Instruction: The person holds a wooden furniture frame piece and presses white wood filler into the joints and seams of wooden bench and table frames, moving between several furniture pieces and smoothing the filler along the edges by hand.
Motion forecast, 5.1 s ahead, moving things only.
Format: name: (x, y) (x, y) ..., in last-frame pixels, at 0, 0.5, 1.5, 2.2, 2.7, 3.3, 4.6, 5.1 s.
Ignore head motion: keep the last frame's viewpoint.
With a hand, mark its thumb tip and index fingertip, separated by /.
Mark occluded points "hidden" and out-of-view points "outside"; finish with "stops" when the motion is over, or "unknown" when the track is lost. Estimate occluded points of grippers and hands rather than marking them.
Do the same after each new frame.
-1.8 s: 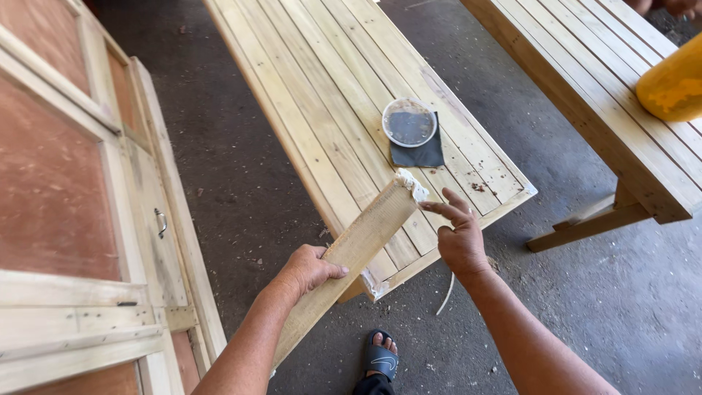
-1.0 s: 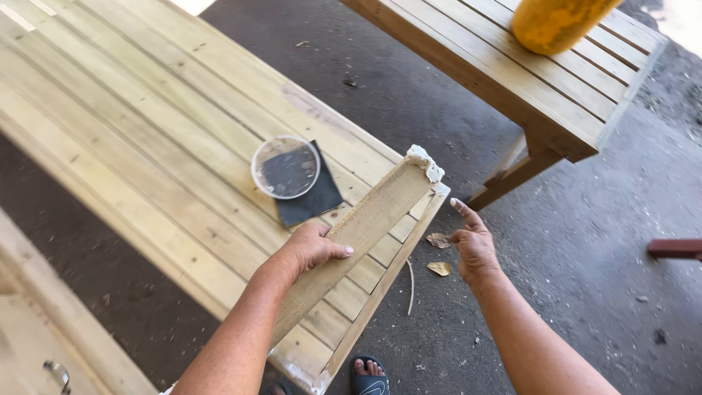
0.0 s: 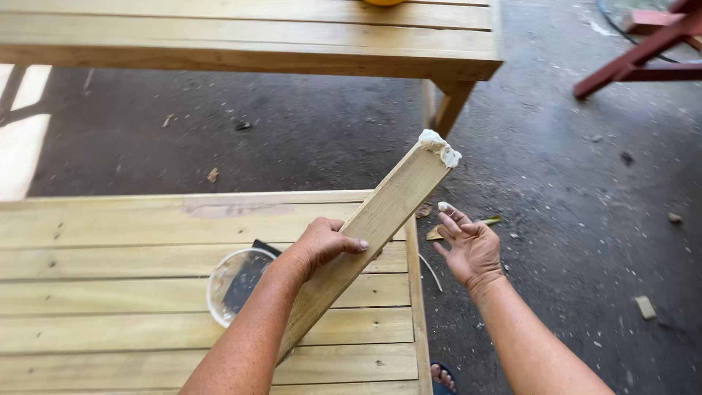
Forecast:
wooden slat with white filler on its tip: (353, 239) (427, 271) outside outside outside outside outside outside
left hand: (366, 248)/(361, 239) (434, 287)/(425, 275) outside outside outside outside outside outside
right hand: (464, 224)/(443, 204) (538, 313)/(518, 287) outside outside outside outside outside outside

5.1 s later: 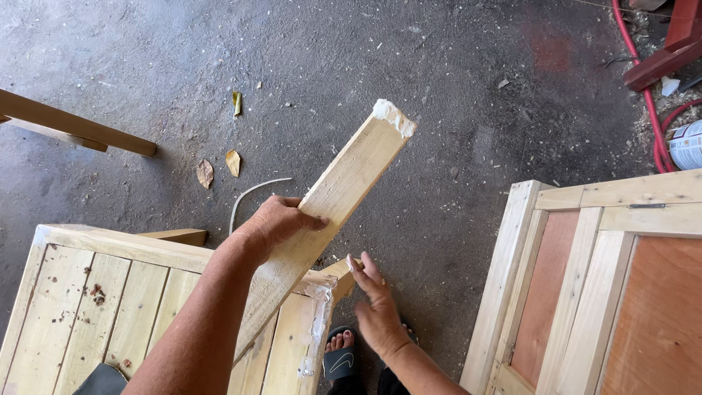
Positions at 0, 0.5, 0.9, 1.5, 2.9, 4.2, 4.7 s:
wooden slat with white filler on its tip: (310, 219) (312, 219) (313, 222) (309, 236) (272, 287) (286, 268) (295, 244)
left hand: (330, 224)/(319, 215) (330, 224)/(319, 217) (330, 229)/(318, 220) (326, 241)/(317, 234) (285, 293)/(279, 282) (302, 273)/(296, 263) (309, 250)/(302, 241)
right hand: (360, 303)/(347, 260) (357, 324)/(334, 286) (360, 306)/(332, 279) (376, 284)/(355, 257) (340, 342)/(345, 277) (335, 323)/(337, 268) (360, 301)/(330, 273)

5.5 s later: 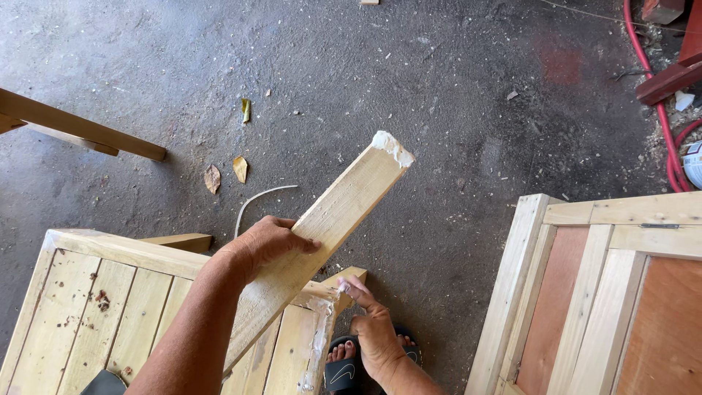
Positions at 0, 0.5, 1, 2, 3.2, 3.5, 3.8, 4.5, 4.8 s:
wooden slat with white filler on its tip: (304, 244) (304, 247) (304, 253) (290, 274) (254, 312) (269, 308) (264, 312) (276, 294) (286, 282)
left hand: (320, 249)/(312, 240) (320, 253)/(310, 242) (319, 260)/(309, 250) (304, 281)/(301, 272) (336, 305)/(284, 220) (316, 303)/(276, 231) (309, 313)/(273, 240) (315, 291)/(283, 233) (322, 276)/(289, 230)
right hand: (353, 323)/(340, 282) (364, 317)/(337, 290) (359, 315)/(344, 276) (402, 269)/(410, 217) (313, 269)/(359, 213) (374, 254)/(380, 208) (374, 254)/(364, 210) (367, 300)/(344, 282) (365, 295)/(345, 271)

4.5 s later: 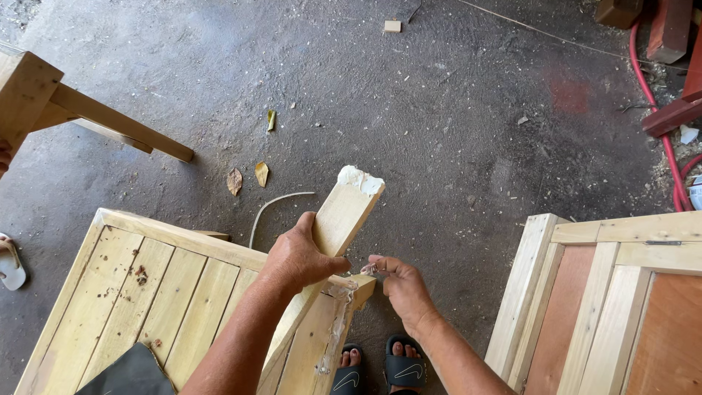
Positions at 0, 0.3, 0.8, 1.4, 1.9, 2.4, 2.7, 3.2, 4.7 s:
wooden slat with white filler on its tip: (307, 272) (316, 263) (325, 237) (327, 232) (325, 236) (323, 239) (320, 240) (317, 241) (319, 267)
left hand: (344, 271)/(315, 220) (350, 258)/(319, 218) (357, 229)/(329, 199) (357, 223)/(329, 195) (356, 230)/(328, 198) (355, 233)/(326, 201) (353, 234)/(325, 202) (352, 233)/(324, 203) (354, 262)/(327, 224)
right hand: (386, 288)/(365, 271) (384, 285)/(366, 263) (376, 274)/(357, 270) (380, 279)/(360, 274) (375, 280)/(355, 273) (373, 285)/(349, 274) (378, 286)/(352, 278) (382, 283)/(355, 272) (383, 309)/(365, 269)

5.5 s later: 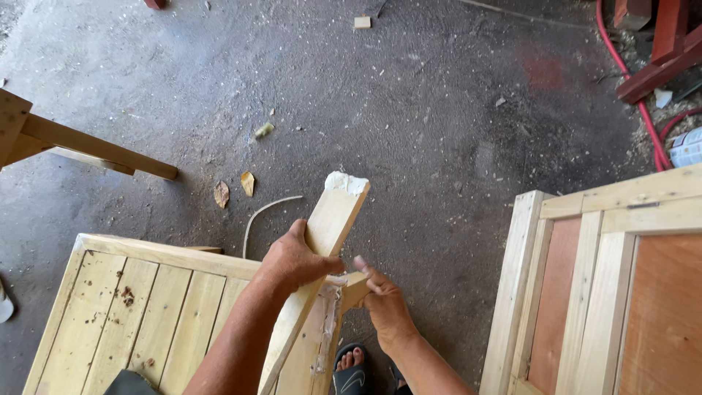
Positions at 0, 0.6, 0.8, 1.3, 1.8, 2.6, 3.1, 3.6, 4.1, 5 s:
wooden slat with white filler on its tip: (305, 280) (296, 292) (297, 294) (302, 283) (300, 281) (300, 276) (297, 278) (298, 283) stops
left hand: (339, 269)/(311, 235) (331, 282)/(301, 239) (335, 287)/(302, 243) (335, 272)/(307, 241) (333, 272)/(302, 238) (334, 271)/(304, 235) (331, 270)/(302, 235) (333, 275)/(302, 240) stops
right hand: (359, 295)/(361, 261) (382, 212)/(352, 200) (386, 233)/(359, 225) (336, 334)/(355, 280) (364, 335)/(351, 286) (375, 295)/(342, 270) (366, 305)/(354, 275) (348, 327)/(340, 285) (347, 314)/(334, 285) (353, 316)/(345, 278)

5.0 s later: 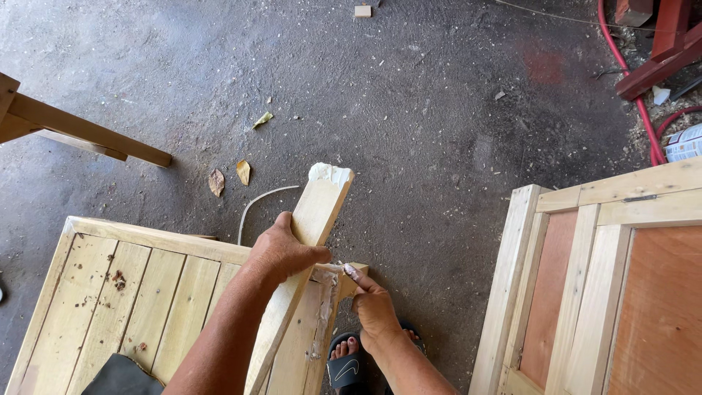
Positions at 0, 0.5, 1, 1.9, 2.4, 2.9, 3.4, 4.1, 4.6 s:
wooden slat with white filler on its tip: (291, 270) (278, 279) (253, 302) (244, 322) (240, 328) (234, 363) outside outside hidden
left hand: (326, 261)/(297, 229) (312, 268)/(283, 232) (287, 288)/(257, 251) (279, 312)/(249, 264) (273, 315)/(242, 270) (266, 355)/(232, 305) outside outside unknown
right hand: (350, 302)/(342, 265) (353, 312)/(335, 267) (350, 328)/(330, 281) (357, 352)/(308, 323) (360, 330)/(316, 292) (303, 317)/(278, 250) (229, 372)/(205, 288) outside unknown

